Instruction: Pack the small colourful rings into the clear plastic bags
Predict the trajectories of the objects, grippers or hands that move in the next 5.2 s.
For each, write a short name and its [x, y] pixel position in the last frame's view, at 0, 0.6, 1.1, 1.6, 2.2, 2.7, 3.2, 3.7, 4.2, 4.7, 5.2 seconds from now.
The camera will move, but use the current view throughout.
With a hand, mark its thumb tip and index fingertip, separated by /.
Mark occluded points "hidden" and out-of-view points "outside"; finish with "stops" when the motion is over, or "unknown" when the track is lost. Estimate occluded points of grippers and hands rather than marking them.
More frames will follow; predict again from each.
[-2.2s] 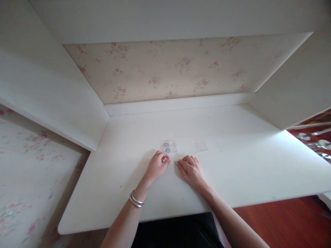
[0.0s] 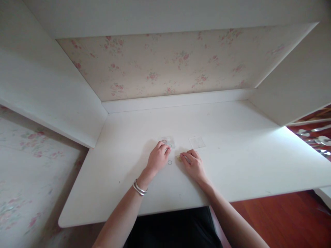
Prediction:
left hand: [170, 149]/[171, 149] [169, 143]/[172, 142] [163, 153]/[166, 153] [165, 157]/[168, 157] [170, 160]/[173, 159] [179, 160]/[181, 160] [172, 151]/[172, 153] [170, 139]/[169, 141] [169, 145]/[170, 145] [180, 164]/[182, 163] [179, 163]/[179, 165]
right hand: [183, 156]/[180, 155] [174, 166]/[171, 164] [172, 163]/[173, 165] [173, 148]/[172, 148] [185, 148]/[183, 149] [187, 153]/[184, 154] [181, 159]/[177, 157] [183, 159]/[179, 157] [186, 152]/[183, 151] [173, 141]/[170, 140] [186, 156]/[182, 153]

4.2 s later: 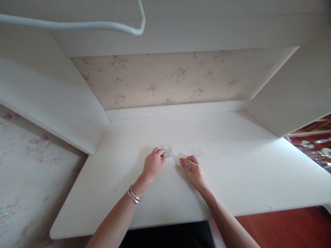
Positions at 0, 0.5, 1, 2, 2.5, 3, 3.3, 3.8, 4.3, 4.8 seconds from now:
left hand: [166, 154]/[167, 153] [176, 174]/[179, 173] [175, 173]/[175, 174] [167, 149]/[167, 149] [170, 169]/[172, 170] [176, 177]/[178, 177] [176, 177]/[175, 180] [168, 152]/[168, 154] [167, 145]/[168, 148] [165, 161]/[159, 146]
right hand: [183, 162]/[180, 160] [171, 149]/[168, 148] [183, 165]/[179, 163] [177, 171]/[174, 170] [177, 166]/[175, 166] [169, 149]/[168, 149] [177, 150]/[176, 152] [184, 164]/[182, 165] [187, 164]/[185, 163] [189, 156]/[196, 148]

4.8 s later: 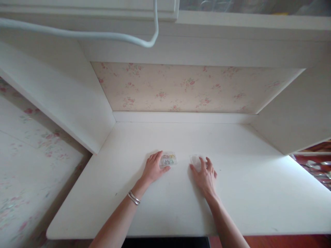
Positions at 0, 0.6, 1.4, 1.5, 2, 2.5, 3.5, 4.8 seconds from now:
clear plastic box: [169, 160] [172, 174] [171, 173] [170, 173] [168, 174] stops
clear plastic lid: [198, 162] [187, 175] [174, 169] [173, 169] [171, 170] stops
left hand: [168, 168]/[164, 152] [173, 186]/[168, 164] [174, 184]/[170, 162] [173, 182]/[169, 162] [168, 180]/[166, 164] stops
right hand: [193, 165]/[200, 158] [199, 173]/[191, 169] [184, 167]/[182, 164] [182, 167]/[181, 163] [178, 169]/[176, 165] [179, 171]/[177, 165] [179, 167]/[176, 166] [179, 167]/[176, 165]

